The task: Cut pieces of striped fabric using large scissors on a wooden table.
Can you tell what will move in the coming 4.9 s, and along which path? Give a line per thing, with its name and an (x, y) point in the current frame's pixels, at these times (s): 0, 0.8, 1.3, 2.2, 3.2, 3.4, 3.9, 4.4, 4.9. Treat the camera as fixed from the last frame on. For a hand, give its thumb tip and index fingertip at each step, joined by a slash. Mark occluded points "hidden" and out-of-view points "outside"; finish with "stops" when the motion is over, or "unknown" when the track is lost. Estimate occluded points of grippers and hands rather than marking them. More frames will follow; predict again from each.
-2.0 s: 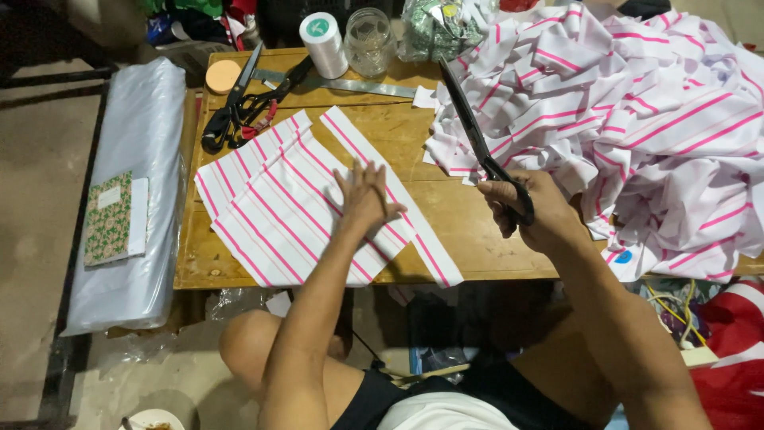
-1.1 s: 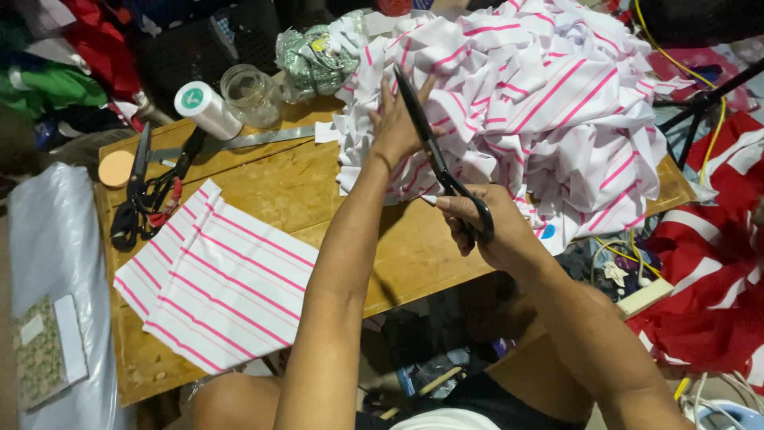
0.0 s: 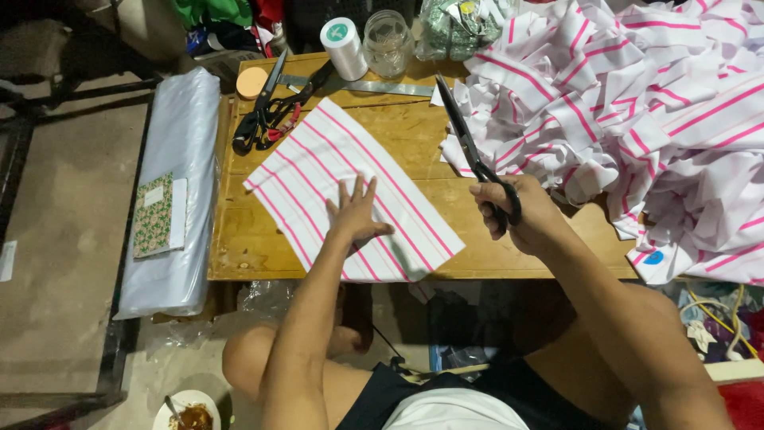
large black-handled scissors: (476, 165) (476, 206) (471, 226) (472, 275) (465, 269) (462, 269) (457, 258) (445, 247) (441, 240)
pink-striped white fabric panel: (346, 193) (370, 198) (358, 179) (349, 176) stops
left hand: (396, 233)/(373, 179) (354, 160)/(334, 142) (395, 179)/(372, 156) (413, 214)/(389, 191) (412, 220)/(388, 196) (413, 221)/(388, 197) (416, 223)/(391, 197) (422, 226)/(393, 197) (426, 231)/(396, 200)
right hand: (469, 187)/(480, 201) (470, 226)/(487, 242) (468, 245)/(484, 259) (469, 295)/(484, 307) (460, 290)/(479, 304) (460, 294)/(476, 305) (449, 276)/(467, 287) (438, 266)/(455, 276) (435, 255)/(453, 265)

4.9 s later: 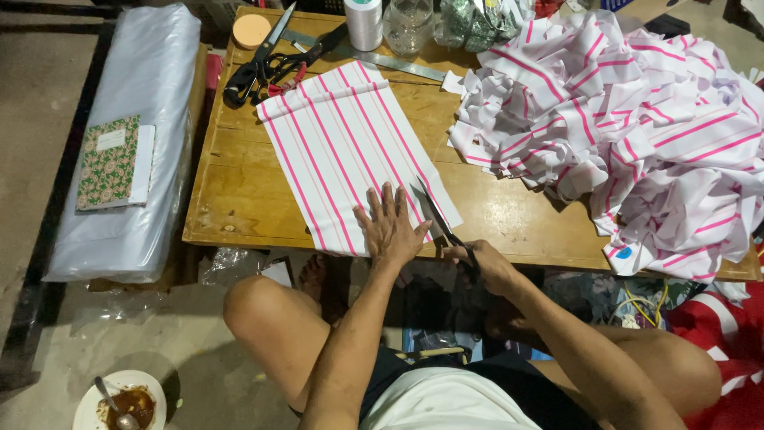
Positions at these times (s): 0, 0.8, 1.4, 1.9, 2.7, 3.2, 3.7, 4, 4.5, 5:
large black-handled scissors: (448, 233) (438, 214) (440, 219) (433, 208) (426, 195) (419, 179) (416, 177) (413, 164) (408, 160) (404, 155)
left hand: (431, 223)/(401, 188) (430, 230)/(403, 192) (434, 231)/(404, 194) (414, 238)/(406, 195) (422, 247)/(408, 198) (425, 244)/(406, 201) (429, 243)/(408, 218) (428, 242)/(408, 219) (428, 241)/(408, 216) (428, 241)/(408, 210)
right hand: (442, 246)/(455, 258) (431, 227)/(441, 241) (430, 235)/(442, 247) (425, 221)/(434, 235) (421, 208)/(430, 221) (414, 185)/(424, 199) (414, 188)/(425, 201) (411, 174)/(419, 186) (402, 169)/(412, 181) (398, 167)/(411, 179)

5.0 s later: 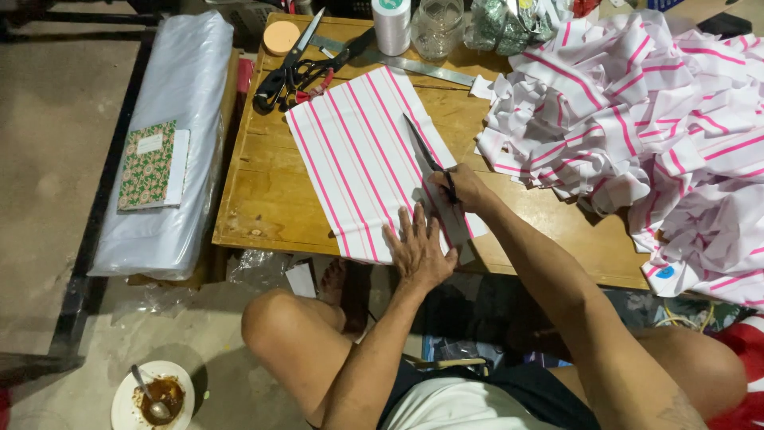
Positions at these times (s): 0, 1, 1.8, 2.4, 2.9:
large black-handled scissors: (432, 165) (427, 150) (468, 209) (471, 217) (464, 209)
pink-striped white fabric panel: (376, 162) (376, 162) (411, 200) (412, 203) (412, 208)
left hand: (455, 254)/(435, 221) (438, 248)/(436, 222) (439, 263)/(444, 227) (403, 226)/(409, 173) (401, 230)/(407, 177)
right hand: (426, 177)/(439, 189) (422, 163)/(430, 172) (463, 225)/(473, 236) (461, 233)/(473, 246) (453, 220)/(466, 234)

